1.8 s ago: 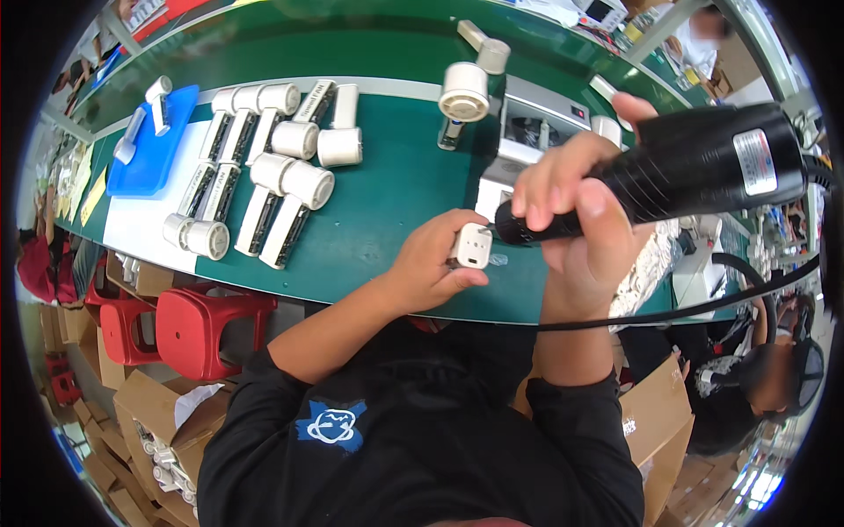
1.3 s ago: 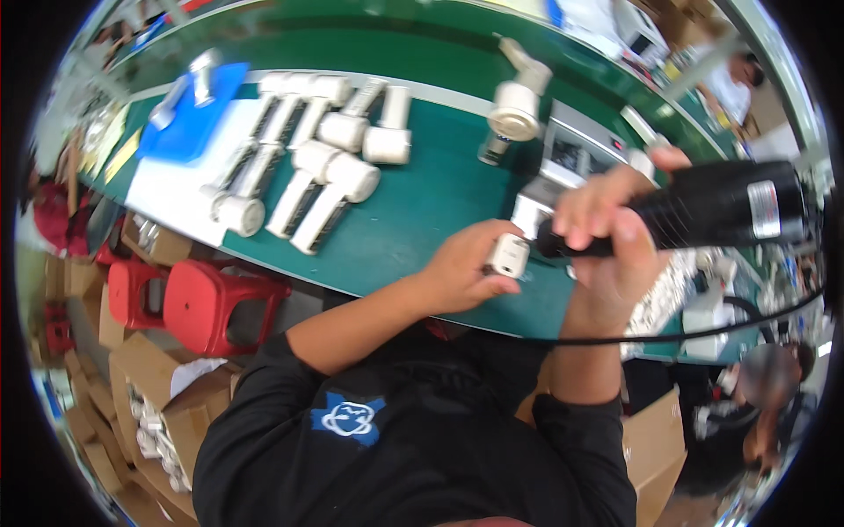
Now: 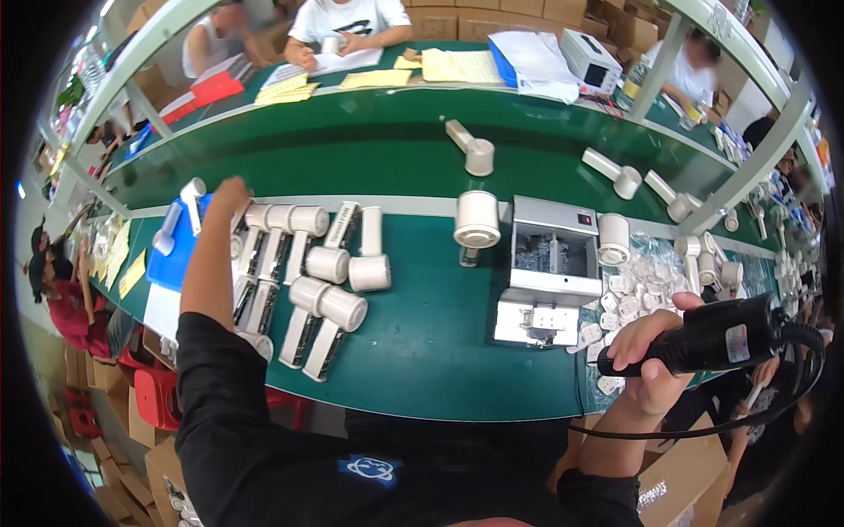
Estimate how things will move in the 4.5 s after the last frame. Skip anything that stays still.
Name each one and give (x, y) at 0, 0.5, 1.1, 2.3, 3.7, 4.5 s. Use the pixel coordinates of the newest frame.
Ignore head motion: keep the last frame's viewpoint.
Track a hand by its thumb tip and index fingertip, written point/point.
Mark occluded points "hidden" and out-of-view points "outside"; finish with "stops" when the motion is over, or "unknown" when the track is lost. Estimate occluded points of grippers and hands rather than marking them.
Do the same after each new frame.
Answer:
black electric screwdriver: (692, 343) (680, 357) (536, 172) (536, 172) (634, 280) (684, 341)
white handheld fan: (472, 148) (468, 154) (368, 264) (489, 381) (489, 377) (504, 377)
small white end cap: hidden hidden (608, 321) (494, 385) (493, 369) (512, 371)
left hand: (247, 191)/(242, 188) (439, 152)/(450, 145) (289, 176)/(280, 133) (515, 389)/(509, 350) (509, 400)/(499, 346) (526, 401)/(521, 350)
right hand: (650, 367)/(683, 281) (615, 379)/(659, 298) (605, 328)/(606, 314) (491, 401)/(514, 375) (562, 325)/(585, 283) (622, 404)/(648, 302)

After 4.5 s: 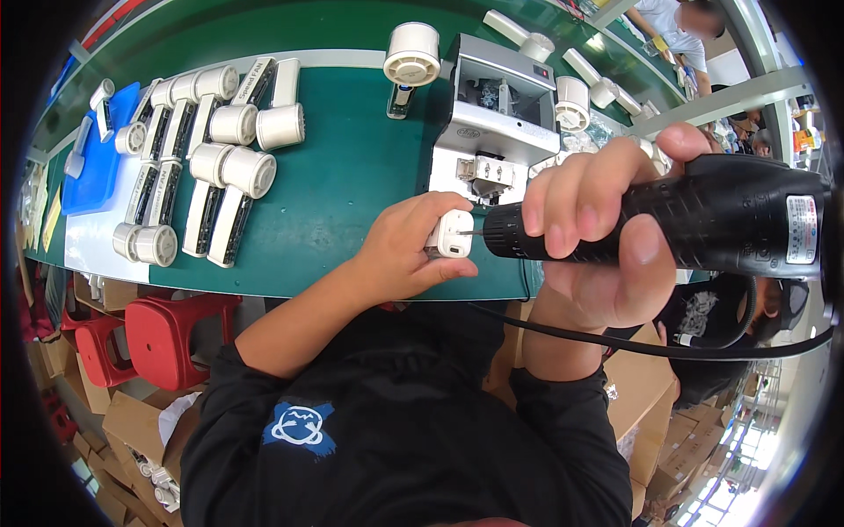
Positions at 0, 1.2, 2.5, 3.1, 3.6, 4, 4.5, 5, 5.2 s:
black electric screwdriver: (659, 221) (625, 166) (708, 228) (712, 164) (710, 191) (700, 173) (561, 46) stops
white handheld fan: (450, 235) (439, 232) (320, 141) outside outside stops
white handheld fan: (521, 36) (521, 36) (521, 36) (521, 36) (521, 36) outside (353, 238) (431, 242) (430, 245)
small white end cap: (456, 233) (440, 227) hidden hidden hidden hidden hidden hidden hidden
small white end cap: hidden hidden hidden hidden hidden hidden (517, 215) (443, 234) (439, 245)
left hand: (474, 273)/(466, 207) (466, 268)/(449, 201) (350, 222)/(308, 144) outside (434, 25)/(453, 4) outside (387, 236)/(375, 194) (459, 286)/(440, 204) (454, 277)/(455, 221)
right hand: (660, 247)/(679, 112) (566, 180)/(593, 118) (700, 242)/(722, 155) (657, 202)/(688, 160) (632, 215)/(667, 159) (662, 221)/(644, 110) (517, 216)/(530, 204) (445, 237)/(475, 267) (490, 247)/(499, 268)

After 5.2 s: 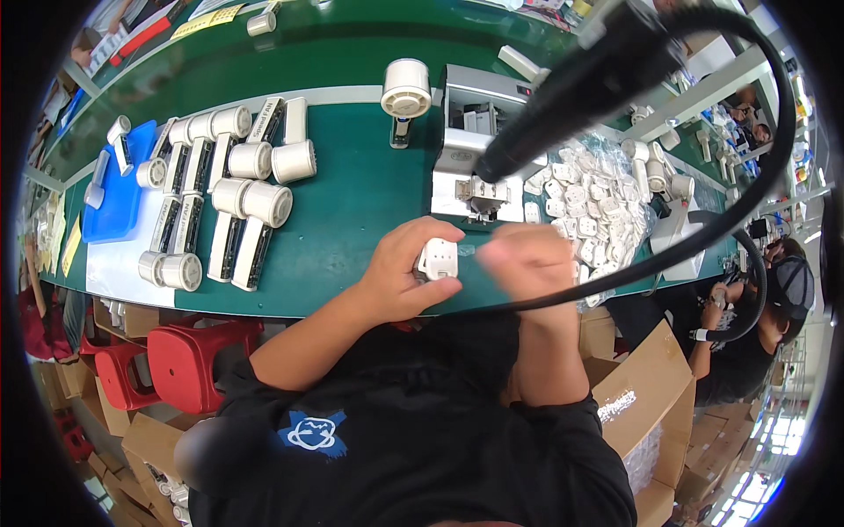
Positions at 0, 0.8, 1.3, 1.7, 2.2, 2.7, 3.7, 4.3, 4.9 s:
black electric screwdriver: (580, 95) (600, 181) (628, 196) (632, 160) (624, 189) (623, 163) (663, 189) (663, 195) (659, 197)
white handheld fan: (262, 20) (262, 20) (262, 20) (262, 20) (262, 20) (262, 20) (262, 20) (234, 21) (221, 31)
white handheld fan: (437, 261) (431, 250) (449, 251) (436, 252) (438, 249) (450, 250) (248, 40) (248, 30) (248, 30)
left hand: (456, 286)/(455, 236) (450, 272)/(444, 224) (469, 278)/(459, 221) (459, 283)/(445, 224) (461, 284)/(448, 220) (470, 284)/(459, 222) (257, 36)/(246, 49) (237, 23)/(230, 28) (245, 76)/(248, 75)
right hand: (484, 254)/(496, 274) (552, 187)/(564, 135) (594, 216)/(597, 104) (586, 159)/(594, 97) (589, 199)/(593, 123) (566, 189)/(570, 88) (649, 200)/(673, 138) (658, 212)/(679, 155) (646, 198)/(660, 141)

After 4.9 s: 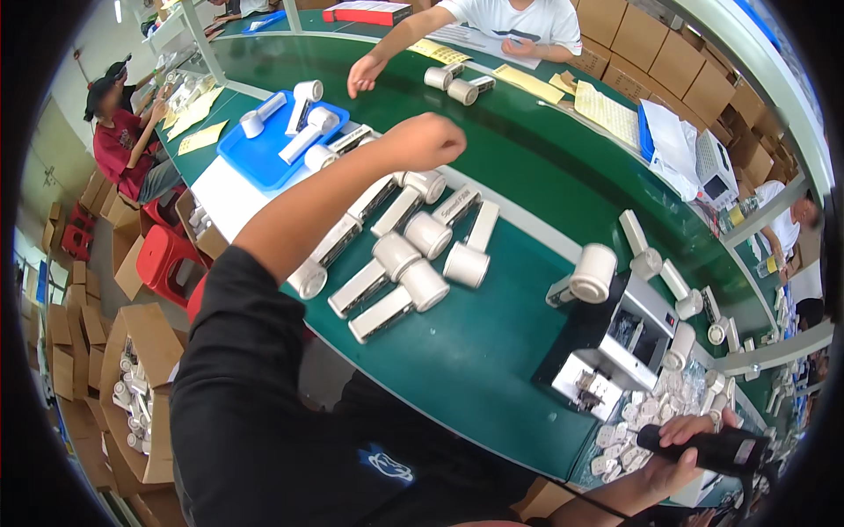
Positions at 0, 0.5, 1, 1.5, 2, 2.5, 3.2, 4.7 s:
black electric screwdriver: (705, 448) (705, 446) (698, 427) (696, 434) (695, 440) (693, 437) (696, 446) (684, 333)
white handheld fan: (640, 246) (640, 246) (640, 246) (640, 246) (640, 246) (640, 246) (640, 246) (491, 338)
white handheld fan: (303, 103) (303, 103) (273, 102) (279, 116) stops
left hand: (455, 150)/(457, 150) (290, 132)/(278, 131) (259, 132)/(258, 131) (295, 145)/(290, 136) (302, 142)/(295, 129) (302, 144)/(295, 132) (303, 143)/(293, 137) (491, 294)/(484, 248)
right hand: (697, 452)/(733, 403) (697, 442)/(728, 405) (703, 434)/(733, 404) (700, 436)/(728, 405) (698, 440)/(732, 410) (697, 439)/(731, 406) (695, 446)/(730, 415) (624, 411)/(633, 415)

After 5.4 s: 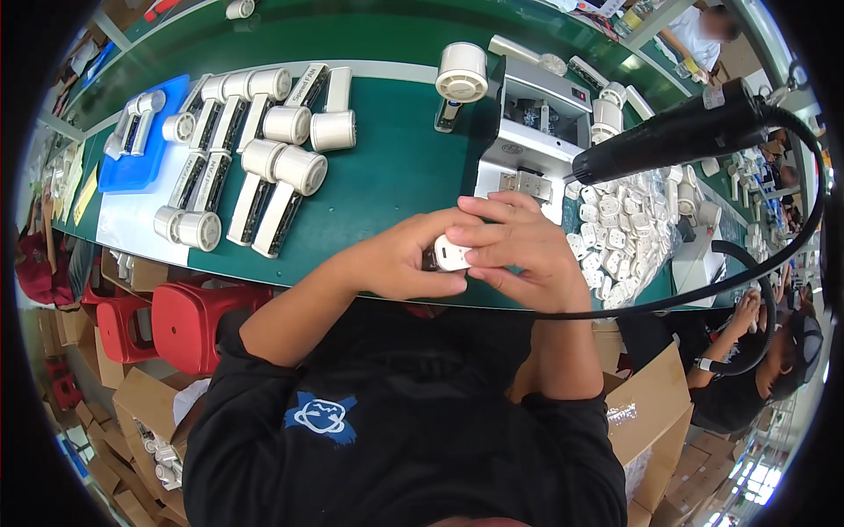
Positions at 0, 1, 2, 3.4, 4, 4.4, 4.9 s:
black electric screwdriver: (673, 136) (631, 184) (646, 161) (700, 246) (687, 237) (682, 242) (694, 247)
white handheld fan: (443, 254) (459, 238) (460, 239) (463, 229) (165, 104) (176, 74) (309, 24)
small white end cap: (454, 253) (468, 233) (470, 234) (463, 227) hidden hidden hidden
left hand: (461, 284)/(484, 244) (486, 267)/(472, 204) (490, 278)/(479, 209) (458, 271)/(448, 208) (174, 111)/(162, 103) (194, 64)/(186, 61) (323, 23)/(310, 21)
right hand: (471, 274)/(476, 260) (590, 179)/(598, 147) (612, 155)/(622, 117) (754, 293)/(755, 166) (681, 250)/(695, 186) (684, 260)/(697, 195) (669, 274)/(699, 216)

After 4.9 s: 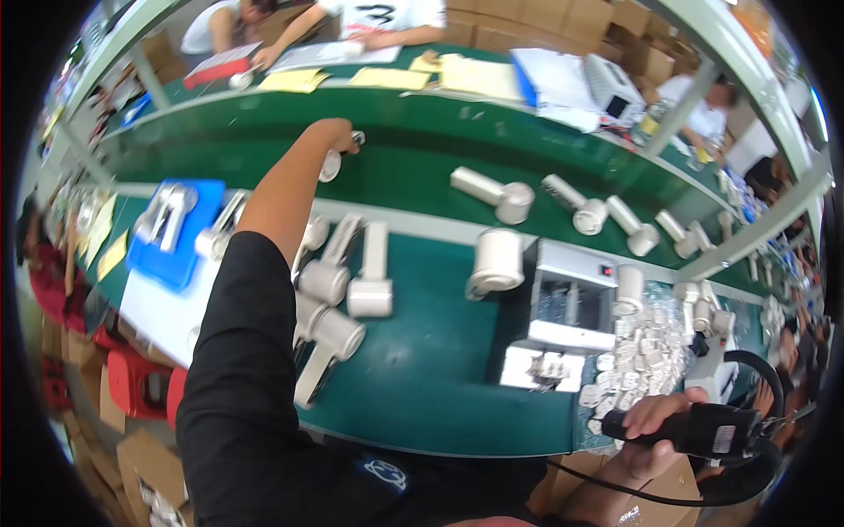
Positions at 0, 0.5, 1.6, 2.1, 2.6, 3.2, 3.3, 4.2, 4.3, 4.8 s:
black electric screwdriver: (683, 430) (685, 428) (643, 276) (643, 276) (643, 276) (648, 325) (644, 325) (670, 434) (669, 443) (644, 340)
white handheld fan: (340, 153) (405, 99) hidden hidden hidden hidden hidden hidden hidden hidden
white handheld fan: (493, 194) (493, 194) (439, 394) (487, 415) (474, 426) (495, 431) (490, 425) (508, 423) (508, 425) (491, 428)
small white end cap: hidden hidden (590, 326) (542, 411) (481, 429) (501, 433) (495, 427) (513, 426) (514, 428) (497, 429)
left hand: (354, 152)/(341, 147) (411, 103)/(404, 95) (446, 361)/(445, 335) (497, 445)/(506, 397) (487, 465)/(503, 410) (506, 455)/(511, 411) (506, 452)/(510, 407) (519, 450)/(523, 407) (520, 449)/(521, 405) (504, 458)/(506, 404)
right hand: (659, 449)/(700, 383) (647, 447)/(688, 393) (591, 335)/(600, 324) (552, 408)/(546, 395) (485, 427)/(503, 409) (597, 350)/(629, 301) (592, 351)/(621, 307) (614, 487)/(670, 392) (608, 499)/(669, 406) (583, 368)/(617, 323)

